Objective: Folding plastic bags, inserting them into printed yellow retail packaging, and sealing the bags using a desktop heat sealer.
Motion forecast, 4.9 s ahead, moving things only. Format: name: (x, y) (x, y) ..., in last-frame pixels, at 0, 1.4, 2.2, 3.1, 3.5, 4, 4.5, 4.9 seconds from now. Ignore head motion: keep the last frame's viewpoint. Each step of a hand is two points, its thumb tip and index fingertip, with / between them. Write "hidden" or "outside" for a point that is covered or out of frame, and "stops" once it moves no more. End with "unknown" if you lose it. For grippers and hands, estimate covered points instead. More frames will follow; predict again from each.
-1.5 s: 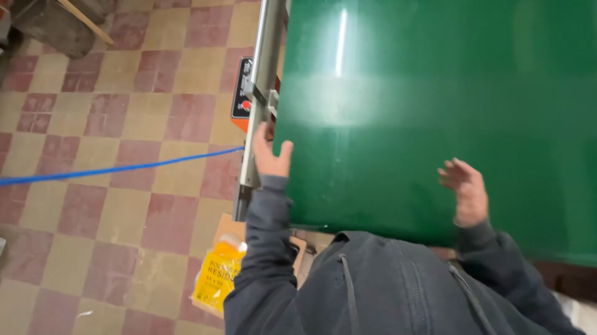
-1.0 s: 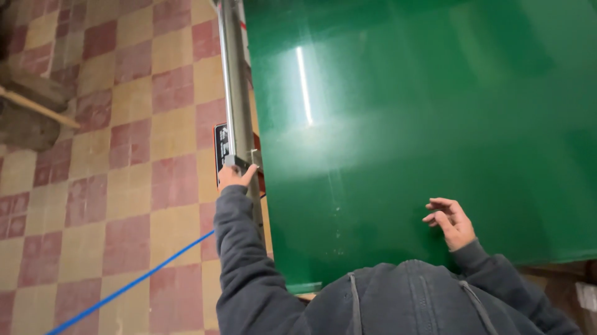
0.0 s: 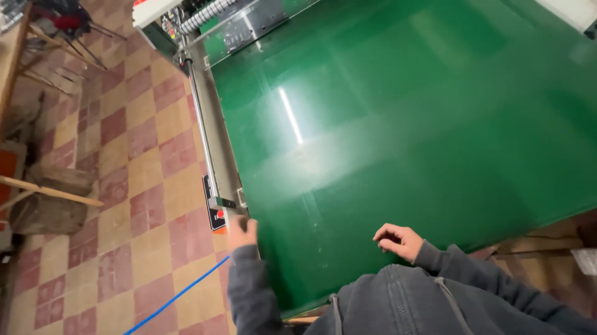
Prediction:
left hand: (255, 221)/(243, 216) (468, 226)/(451, 200) (495, 250)/(441, 201) (542, 270)/(472, 214) (442, 325)/(424, 228) (392, 267)/(393, 231) (472, 243)/(457, 206) (506, 281)/(502, 229)
right hand: (381, 241)/(376, 238) (448, 224)/(426, 235) (451, 226)/(425, 189) (507, 208)/(444, 225) (542, 190)/(461, 196) (500, 182)/(428, 201) (465, 189)/(414, 196) (535, 200)/(471, 185)

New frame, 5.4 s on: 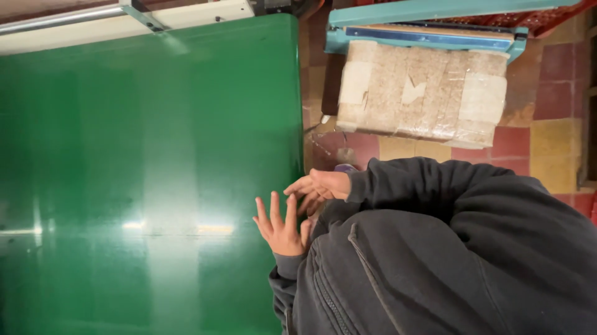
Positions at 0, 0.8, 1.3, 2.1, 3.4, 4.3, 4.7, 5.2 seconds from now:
stack of black plastic bags: hidden hidden (89, 157) (229, 124) (213, 152) (225, 146) (229, 154) (227, 172)
left hand: (312, 217)/(289, 195) (290, 236)/(277, 234) (303, 201)/(285, 196) (309, 167)/(277, 157) (208, 196)/(204, 193) (212, 163)/(191, 162) (254, 162)/(209, 172) (286, 195)/(281, 193)
right hand: (310, 170)/(286, 193) (281, 151)/(272, 145) (298, 127)/(291, 119) (322, 121)/(311, 112) (194, 109)/(191, 87) (225, 130)/(208, 128) (244, 140)/(221, 117) (297, 189)/(268, 184)

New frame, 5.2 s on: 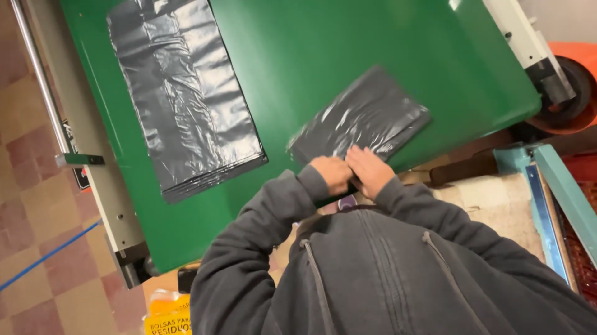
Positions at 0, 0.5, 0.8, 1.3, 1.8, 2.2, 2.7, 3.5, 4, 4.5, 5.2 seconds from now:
stack of black plastic bags: (362, 119) (356, 121) (336, 128) (335, 122) stops
stack of black plastic bags: (185, 93) (185, 93) (194, 100) (200, 98) (234, 117) (235, 91) (244, 103) (248, 120) (244, 121) (275, 136) (264, 155)
left hand: (346, 172)/(344, 166) (330, 128)/(321, 125) (264, 138)/(240, 125) (236, 168)/(196, 151) (204, 214)/(198, 204) (175, 112)/(170, 113) (175, 121)/(175, 130) (213, 115)/(194, 95) (209, 173)/(205, 169) (214, 141)/(227, 141) (188, 203)/(178, 200)
right hand: (357, 179)/(348, 151) (384, 130)/(388, 128) (357, 118)/(367, 114) (247, 114)/(255, 129) (298, 159)/(318, 163) (238, 45)/(244, 45) (218, 40)/(214, 25) (196, 130)/(189, 99) (225, 165)/(210, 133) (283, 148)/(282, 144) (248, 156)/(247, 142)

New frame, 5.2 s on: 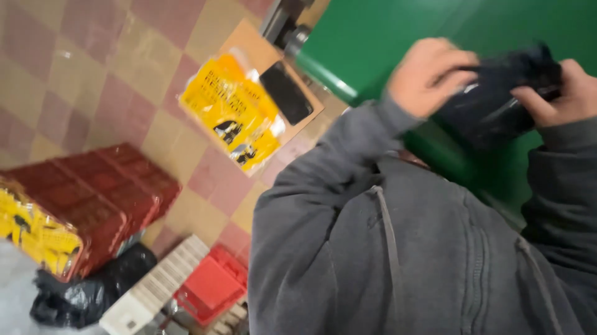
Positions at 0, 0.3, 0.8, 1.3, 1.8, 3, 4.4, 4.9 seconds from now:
stack of black plastic bags: (494, 98) (483, 87) (488, 100) (517, 162) (522, 152) (466, 136) (511, 164) hidden
yellow printed retail package: (222, 104) (216, 100) (228, 94) (522, 2) (513, 15) (517, 9) (503, 92) (451, 43)
left hand: (471, 80)/(472, 63) (254, 131)/(247, 122) (247, 99)/(248, 102) (517, 75)/(513, 65) (496, 94)/(510, 73) (519, 97)/(537, 70) (451, 133)/(445, 142) (346, 169)/(353, 174)
right hand: (518, 95)/(541, 82) (505, 85)/(510, 76) (521, 102)/(526, 99) (552, 179)/(556, 160) (548, 171)/(562, 161) (495, 131)/(513, 116) unknown

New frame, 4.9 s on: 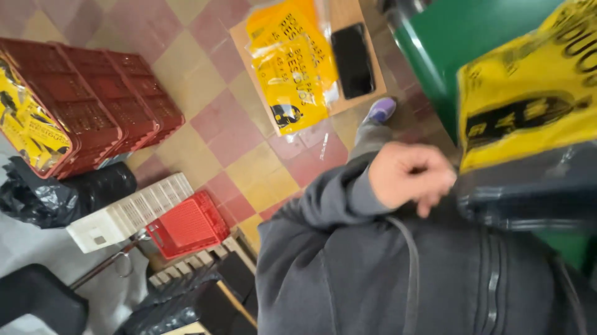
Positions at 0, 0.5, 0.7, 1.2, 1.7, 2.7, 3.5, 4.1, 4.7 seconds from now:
yellow printed retail package: (592, 81) (557, 29) outside outside stops
yellow printed retail package: (289, 86) (298, 69) (296, 74) outside outside outside outside outside outside
left hand: (446, 179)/(446, 186) (308, 126)/(307, 111) (310, 111)/(308, 108) (594, 192)/outside outside outside outside outside (575, 185)/(574, 181)

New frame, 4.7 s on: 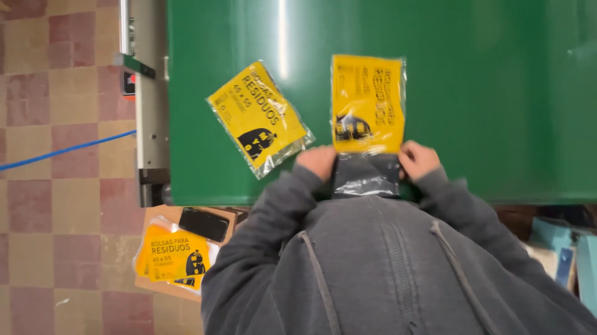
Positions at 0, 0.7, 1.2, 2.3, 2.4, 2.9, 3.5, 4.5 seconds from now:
stack of black plastic bags: (366, 172) (342, 186) hidden hidden hidden hidden hidden hidden
yellow printed retail package: (259, 118) (259, 118) (259, 118) (257, 128) (257, 120) (379, 215) (519, 323) (513, 294)
yellow printed retail package: (368, 104) (342, 162) (221, 89) (260, 117) (258, 111) (361, 213) (472, 325) outside
left hand: (331, 159)/(330, 158) (278, 207)/(279, 221) (197, 149)/(198, 154) (279, 110)/(264, 73) (280, 110)/(264, 70) (400, 282)/(440, 243) (503, 293)/(500, 290) (569, 280)/(555, 267)
right hand: (400, 154)/(400, 156) (417, 144)/(414, 153) (294, 102)/(296, 107) (307, 134)/(308, 138) (308, 129)/(309, 134) (387, 314)/(396, 306) outside outside

